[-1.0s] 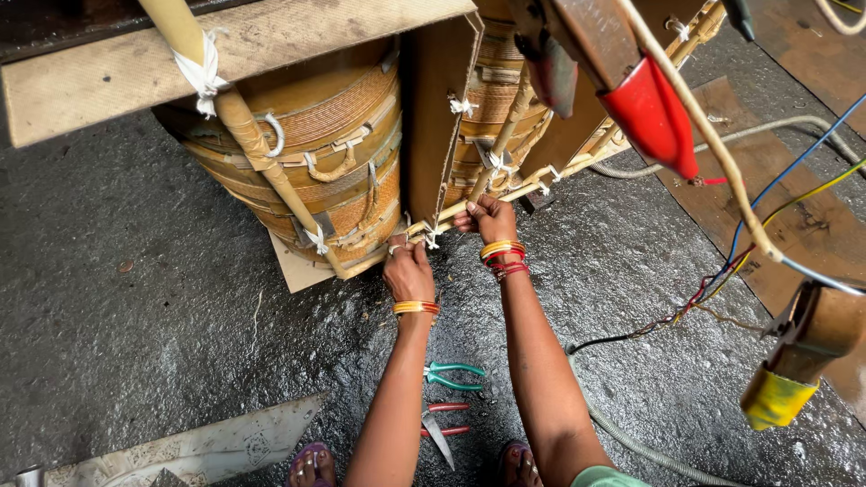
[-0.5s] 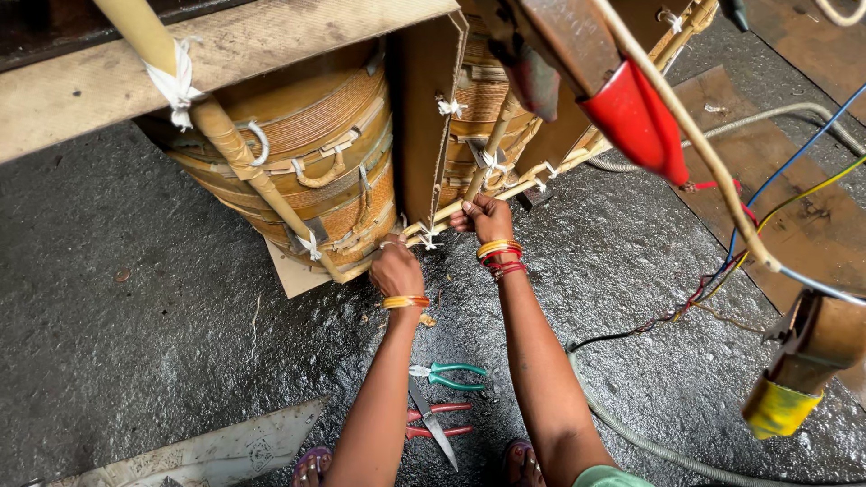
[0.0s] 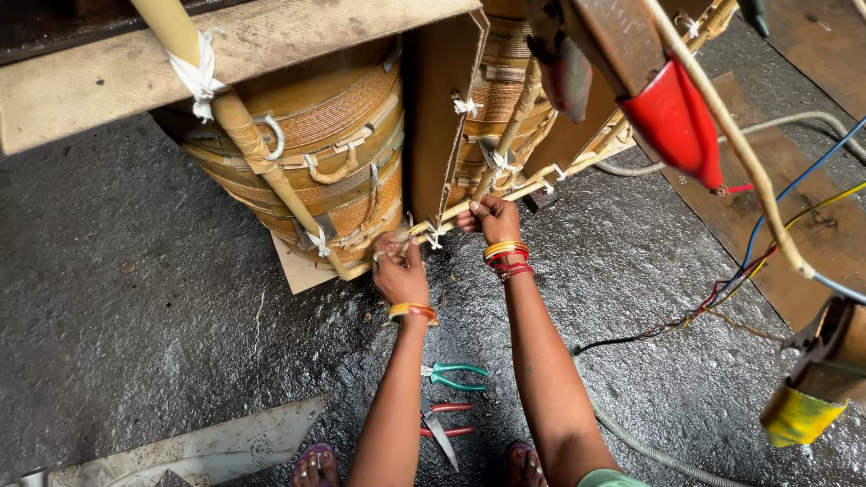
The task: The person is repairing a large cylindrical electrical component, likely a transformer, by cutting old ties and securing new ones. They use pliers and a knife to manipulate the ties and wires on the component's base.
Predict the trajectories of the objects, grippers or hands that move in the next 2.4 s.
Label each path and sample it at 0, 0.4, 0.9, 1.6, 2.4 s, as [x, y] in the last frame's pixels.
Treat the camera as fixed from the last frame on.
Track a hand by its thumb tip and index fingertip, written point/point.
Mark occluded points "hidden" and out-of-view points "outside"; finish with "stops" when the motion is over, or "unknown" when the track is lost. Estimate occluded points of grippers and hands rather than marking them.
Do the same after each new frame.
left hand: [408, 241]/[402, 240] [383, 244]/[391, 242] [407, 251]/[396, 253] [404, 239]/[413, 242] [396, 241]/[404, 243]

